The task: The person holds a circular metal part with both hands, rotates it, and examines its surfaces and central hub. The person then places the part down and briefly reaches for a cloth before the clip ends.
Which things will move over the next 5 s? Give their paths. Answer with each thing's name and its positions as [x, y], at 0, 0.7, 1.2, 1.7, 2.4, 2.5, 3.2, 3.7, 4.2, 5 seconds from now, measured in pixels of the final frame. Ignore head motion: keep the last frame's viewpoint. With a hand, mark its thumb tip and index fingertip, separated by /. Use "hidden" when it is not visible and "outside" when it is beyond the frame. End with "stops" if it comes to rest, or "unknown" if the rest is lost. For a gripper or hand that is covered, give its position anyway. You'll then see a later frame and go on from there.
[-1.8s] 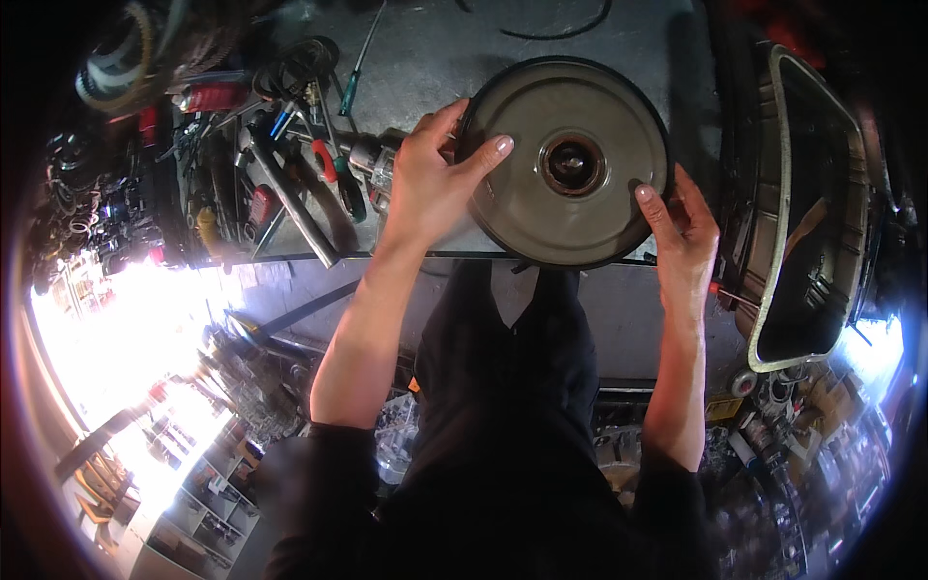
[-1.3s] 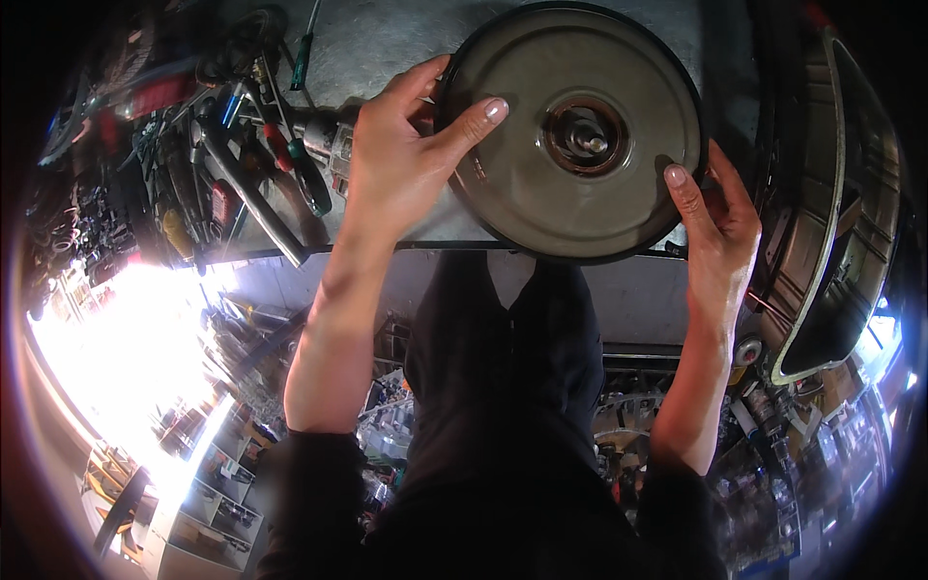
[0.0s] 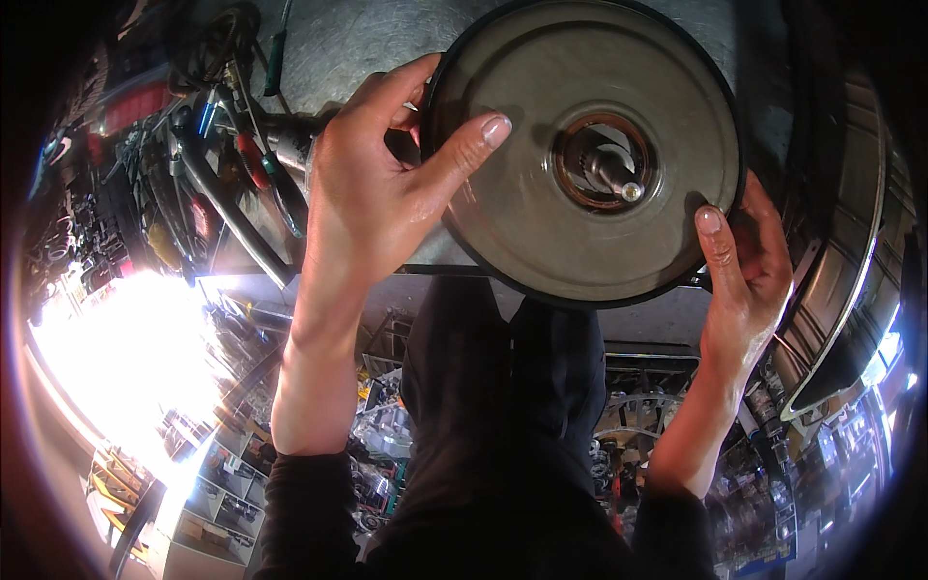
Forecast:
left hand: [506, 132]/[436, 70] [487, 136]/[440, 69] [489, 135]/[446, 67] [494, 128]/[451, 64] [492, 130]/[456, 66] [492, 131]/[456, 66] [473, 140]/[436, 67] [477, 141]/[435, 66] [482, 144]/[435, 64] [488, 148]/[435, 62]
right hand: [702, 209]/[732, 177] [708, 215]/[743, 178] [712, 217]/[747, 176] [716, 212]/[750, 174] [719, 210]/[752, 174] [717, 212]/[750, 174] [712, 223]/[751, 181] [705, 227]/[747, 184] [708, 233]/[748, 188] [705, 237]/[747, 191]

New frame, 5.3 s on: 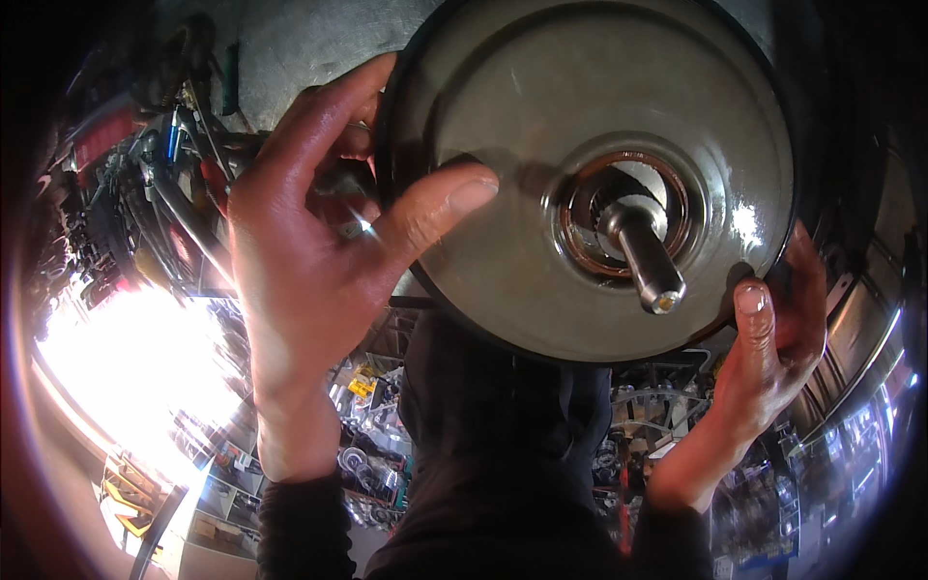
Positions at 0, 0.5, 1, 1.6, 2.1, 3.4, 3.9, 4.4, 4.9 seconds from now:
round gray metal disc with black rim and center hole: [603, 188] [601, 191] [600, 191] [597, 190] [594, 187] [594, 187] [596, 185] [596, 188] [604, 209]
left hand: [450, 180]/[384, 66] [449, 183]/[384, 69] [454, 182]/[385, 65] [452, 181]/[379, 66] [456, 181]/[380, 65] [456, 181]/[379, 63] [463, 175]/[383, 57] [458, 180]/[382, 65] [421, 215]/[321, 74]
right hand: [746, 280]/[794, 220] [743, 279]/[794, 219] [746, 281]/[795, 221] [745, 281]/[791, 217] [745, 277]/[792, 214] [732, 289]/[788, 222] [738, 281]/[788, 219] [740, 286]/[787, 219] [769, 330]/[818, 237]

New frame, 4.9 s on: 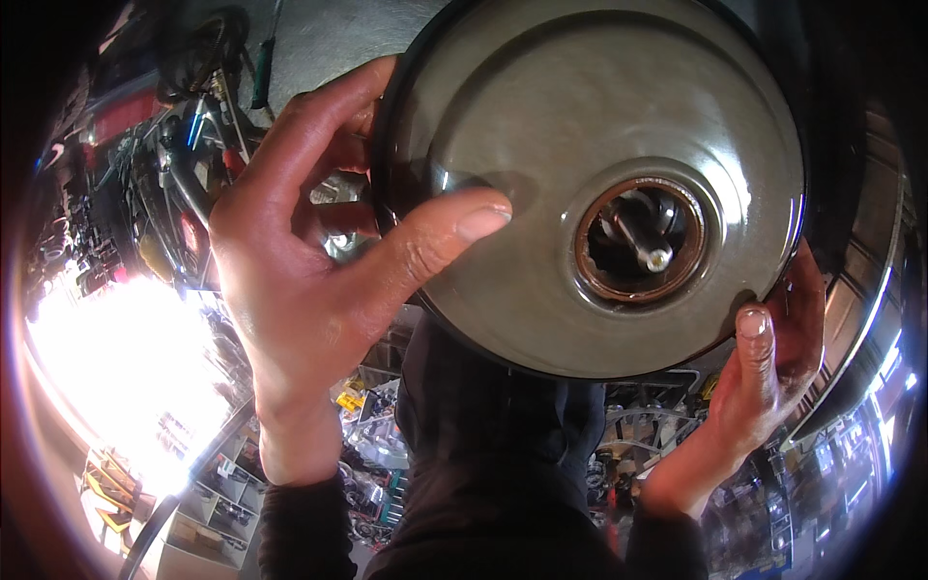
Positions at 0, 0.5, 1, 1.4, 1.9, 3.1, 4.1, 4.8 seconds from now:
round gray metal disc with black rim and center hole: [609, 203] hidden hidden hidden hidden hidden outside hidden

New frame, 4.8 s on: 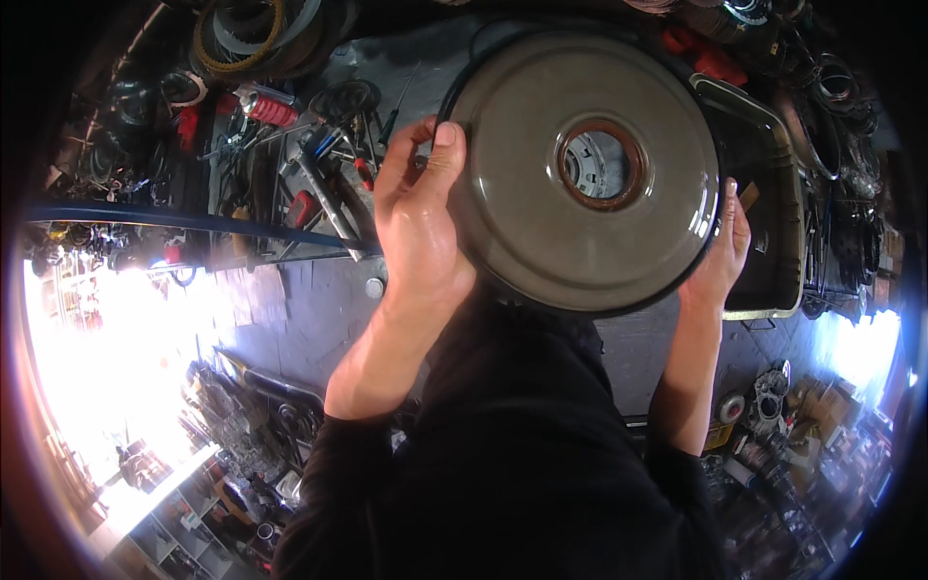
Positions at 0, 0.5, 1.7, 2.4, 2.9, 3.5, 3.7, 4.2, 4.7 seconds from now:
round gray metal disc with black rim and center hole: [587, 168] [559, 145] [551, 148] [564, 152] [546, 174] [553, 167] [551, 173] stops
left hand: [447, 123]/[451, 120] [454, 135]/[421, 115] [461, 197]/[388, 145] [472, 197]/[404, 149] [428, 148]/[428, 133] [511, 156]/[480, 137] [513, 163]/[484, 144] [512, 162]/[487, 144] [511, 161]/[491, 145]
right hand: [725, 192]/[707, 172] [601, 156]/[683, 104] [625, 240]/[645, 203] [617, 279]/[642, 196] [650, 210]/[662, 179] [602, 185]/[623, 174] [596, 186]/[618, 177] stops

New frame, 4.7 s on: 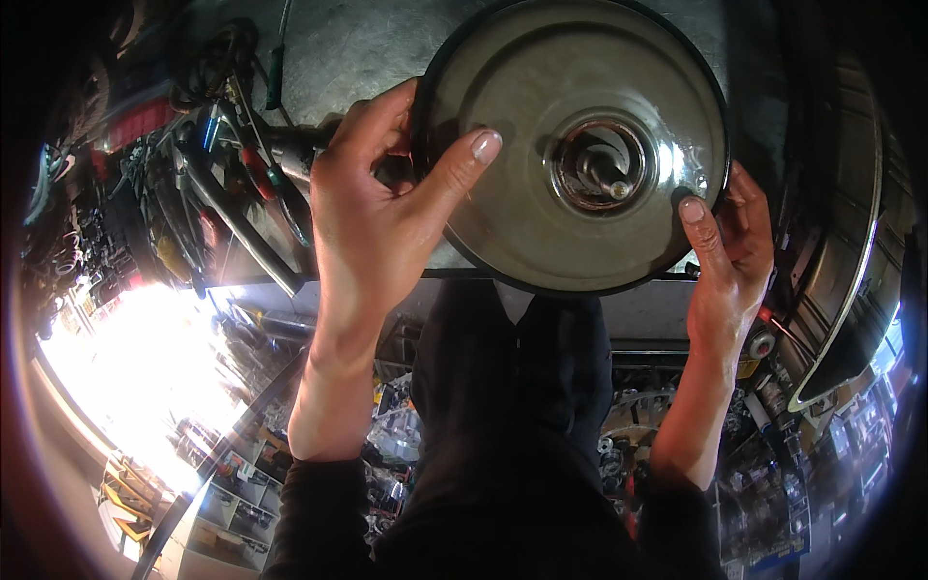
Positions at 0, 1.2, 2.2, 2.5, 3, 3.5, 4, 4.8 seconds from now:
left hand: [493, 139]/[443, 94] [473, 146]/[423, 90] [470, 138]/[431, 90] [476, 140]/[436, 90] [471, 146]/[422, 93] stops

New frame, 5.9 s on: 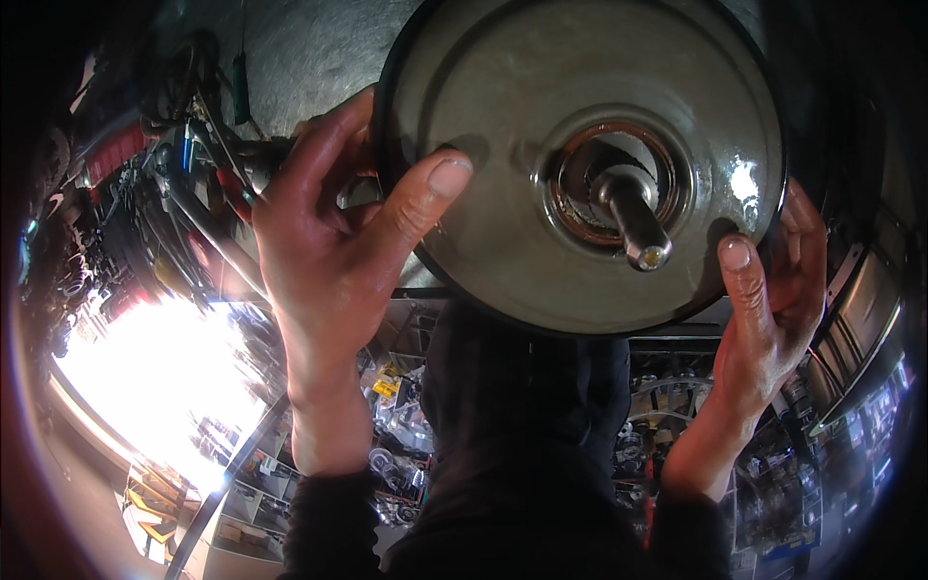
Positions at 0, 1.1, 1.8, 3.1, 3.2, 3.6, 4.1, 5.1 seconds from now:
round gray metal disc with black rim and center hole: [596, 168] [597, 164] [598, 167] [601, 158] [600, 159] [624, 185] stops
left hand: [452, 163]/[385, 93] [460, 169]/[379, 96] [462, 173]/[378, 97] [466, 170]/[413, 112] [467, 144]/[401, 86] [416, 289]/[342, 243] [423, 307]/[403, 248] [645, 305]/[641, 303]
right hand: [727, 239]/[779, 176] [726, 239]/[783, 179] [723, 241]/[778, 181] [716, 201]/[754, 154] [709, 214]/[746, 169] [734, 360]/[781, 306] [670, 390]/[666, 393] [576, 418]/[576, 420]

